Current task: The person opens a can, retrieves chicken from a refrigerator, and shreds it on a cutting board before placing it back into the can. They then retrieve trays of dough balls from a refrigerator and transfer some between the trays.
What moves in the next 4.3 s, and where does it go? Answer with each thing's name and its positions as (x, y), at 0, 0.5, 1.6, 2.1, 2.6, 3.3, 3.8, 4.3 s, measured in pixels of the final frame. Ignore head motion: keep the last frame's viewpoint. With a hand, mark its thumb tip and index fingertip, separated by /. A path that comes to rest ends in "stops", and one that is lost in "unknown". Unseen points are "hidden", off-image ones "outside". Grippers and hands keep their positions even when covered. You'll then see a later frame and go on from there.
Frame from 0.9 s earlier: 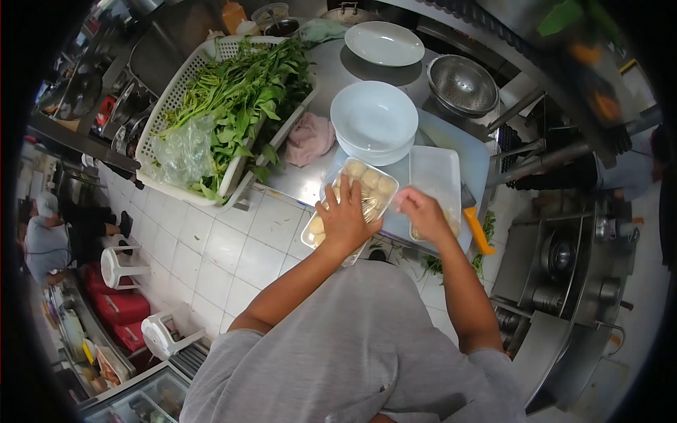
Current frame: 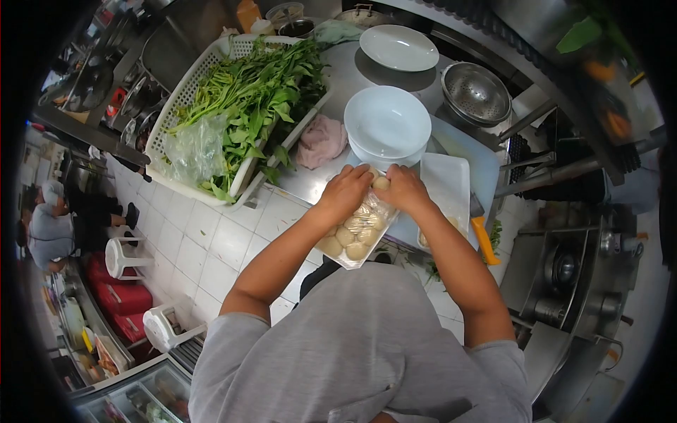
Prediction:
pale dough ball: hidden hidden (352, 163) (373, 188) (384, 185) (458, 186) (466, 189) (466, 189)
pair of pale dough balls: (381, 183) (382, 184) (395, 182) (385, 205) (386, 204) (459, 177) (452, 177) (452, 177)
left hand: (365, 186)/(372, 173) (369, 181)/(369, 163) (345, 176)/(340, 163) (349, 197)/(346, 184) (351, 195)/(349, 183) (436, 193)/(435, 176) (380, 187)/(382, 180) (316, 223)/(308, 210)
right hand: (375, 190)/(392, 171) (374, 191)/(391, 172) (385, 185)/(391, 179) (392, 210)/(392, 194) (394, 211)/(391, 193) (451, 176)/(455, 167) (471, 210)/(470, 202) (448, 214)/(453, 205)

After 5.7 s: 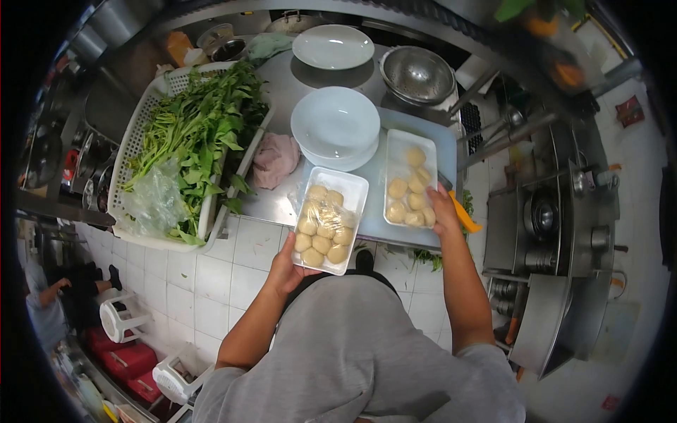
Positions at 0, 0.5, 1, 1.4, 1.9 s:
white tray with a few dough balls: (410, 179) (395, 81) (279, 56) (270, 57) (256, 58)
pale dough ball: (398, 188) (368, 83) hidden hidden hidden
pair of pale dough balls: (417, 161) (398, 65) hidden hidden hidden
left hand: (291, 230)/(313, 230) (290, 231)/(311, 232) (286, 246)/(301, 247) (291, 247)/(303, 243) (286, 254)/(303, 232)
right hand: (429, 185)/(423, 177) (416, 84)/(413, 79) (293, 47)/(290, 47) (272, 53)/(271, 56) (294, 43)/(284, 48)

